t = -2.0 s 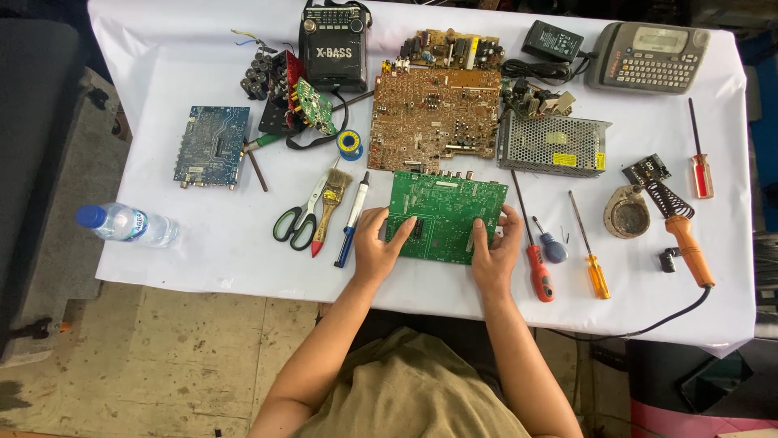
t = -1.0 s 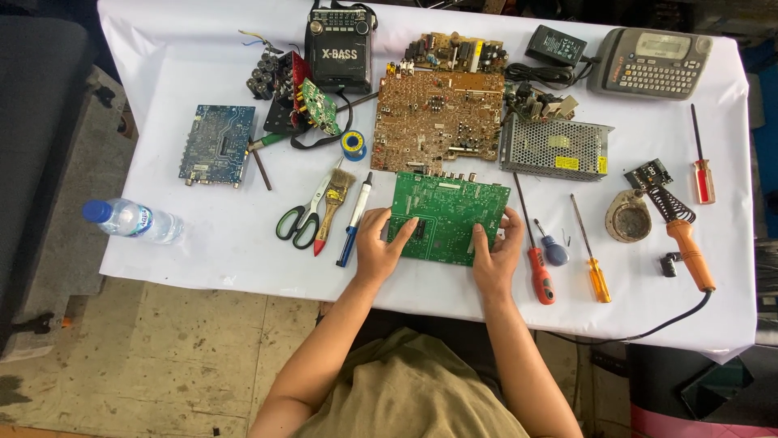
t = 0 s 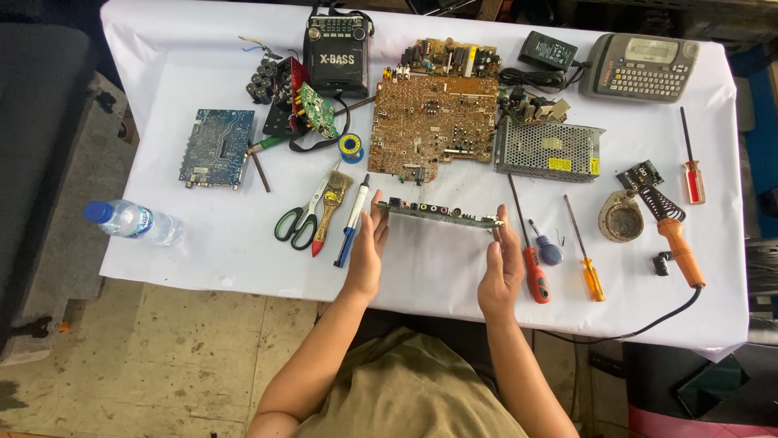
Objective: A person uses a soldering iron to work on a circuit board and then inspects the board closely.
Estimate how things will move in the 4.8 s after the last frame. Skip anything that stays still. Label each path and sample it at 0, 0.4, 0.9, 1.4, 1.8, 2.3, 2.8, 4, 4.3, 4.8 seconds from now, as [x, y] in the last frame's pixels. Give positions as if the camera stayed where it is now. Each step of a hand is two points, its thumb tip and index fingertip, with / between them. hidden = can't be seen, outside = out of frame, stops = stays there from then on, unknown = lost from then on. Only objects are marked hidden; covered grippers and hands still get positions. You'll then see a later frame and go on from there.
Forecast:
green circuit board with black heatsink: [440, 215] [441, 230] [427, 229] [431, 238] [437, 244] [438, 245] [435, 245] [433, 238] stops
left hand: [362, 211]/[376, 194] [378, 232]/[379, 230] [395, 235]/[375, 212] [401, 235]/[376, 214] [417, 242]/[381, 217] [409, 235]/[383, 215] [406, 208]/[390, 219] [422, 245]/[391, 187] stops
right hand: [496, 246]/[500, 222] [512, 259]/[504, 226] [473, 261]/[494, 223] [479, 247]/[487, 231] [462, 247]/[490, 228] [455, 244]/[496, 224] [460, 239]/[488, 230] [442, 226]/[479, 225] [445, 221]/[478, 222] [464, 220]/[478, 222]

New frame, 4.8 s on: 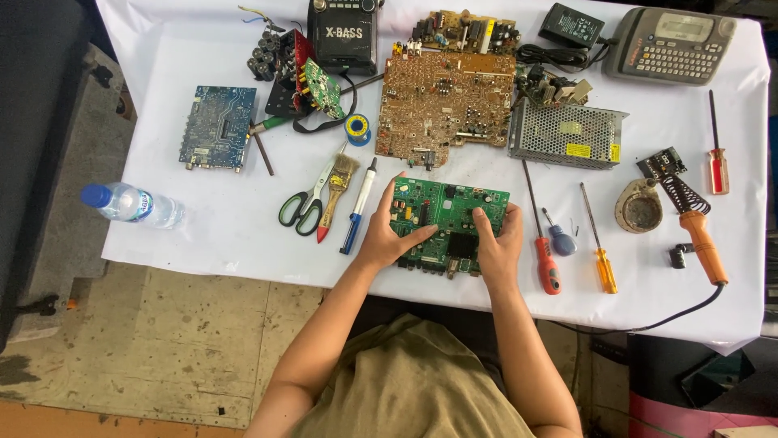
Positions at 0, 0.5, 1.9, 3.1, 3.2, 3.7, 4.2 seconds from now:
left hand: [435, 230]/[403, 173] [435, 229]/[403, 171] [422, 210]/[391, 169] [436, 242]/[432, 222] [435, 242]/[432, 226] [433, 242]/[427, 239] [433, 241]/[429, 239]
right hand: [479, 210]/[493, 211] [465, 211]/[491, 208] [491, 222]/[498, 208] [447, 237]/[459, 218] [445, 234]/[453, 220] [438, 231]/[439, 228] [438, 230]/[442, 231]

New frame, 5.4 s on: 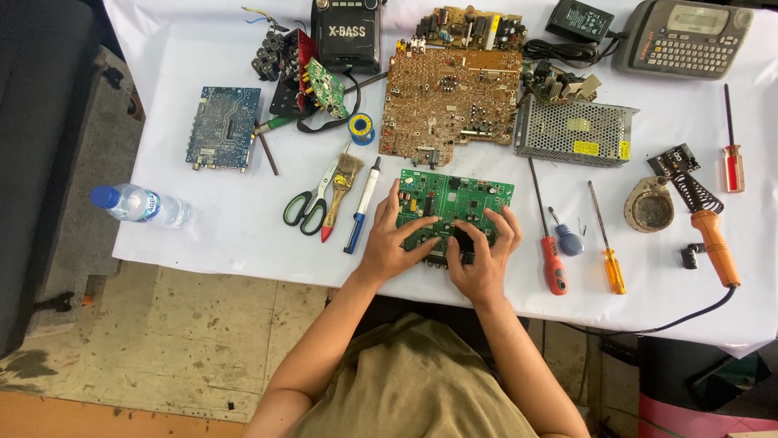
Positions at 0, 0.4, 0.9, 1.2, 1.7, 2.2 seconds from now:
right hand: [454, 234]/[458, 220] [456, 233]/[459, 220] [471, 234]/[477, 218] [489, 232]/[509, 210] stops

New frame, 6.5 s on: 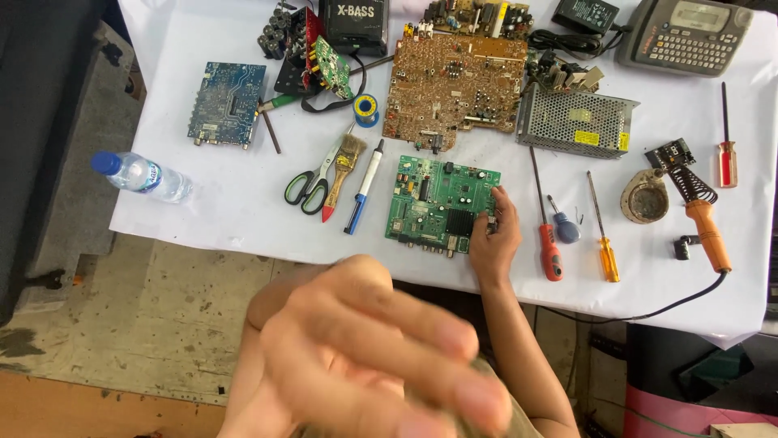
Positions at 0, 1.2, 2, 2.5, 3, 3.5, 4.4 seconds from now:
right hand: [488, 215]/[495, 189] [489, 217]/[493, 195] [490, 215]/[494, 195] [484, 213]/[489, 194] [471, 212]/[471, 198] [446, 226]/[462, 195] [449, 230]/[465, 196]

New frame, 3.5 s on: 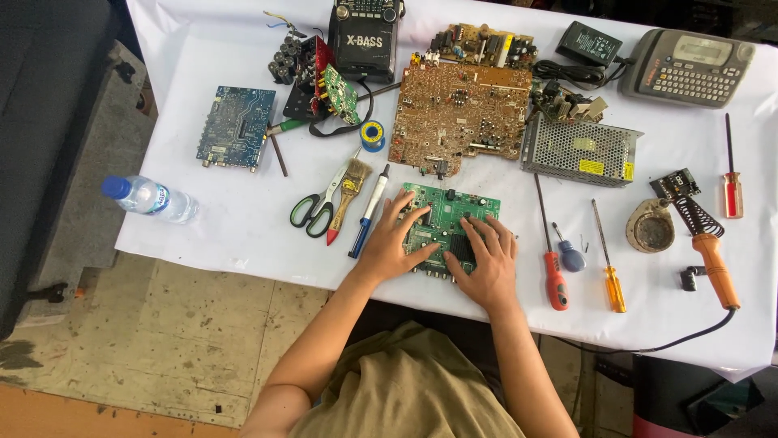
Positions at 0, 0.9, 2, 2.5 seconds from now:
left hand: [439, 247]/[431, 208] [440, 245]/[431, 207] [373, 218]/[376, 200] [383, 215]/[382, 204]
right hand: [446, 251]/[462, 221] [449, 255]/[465, 221] [538, 271]/[553, 256] [577, 260]/[595, 245]

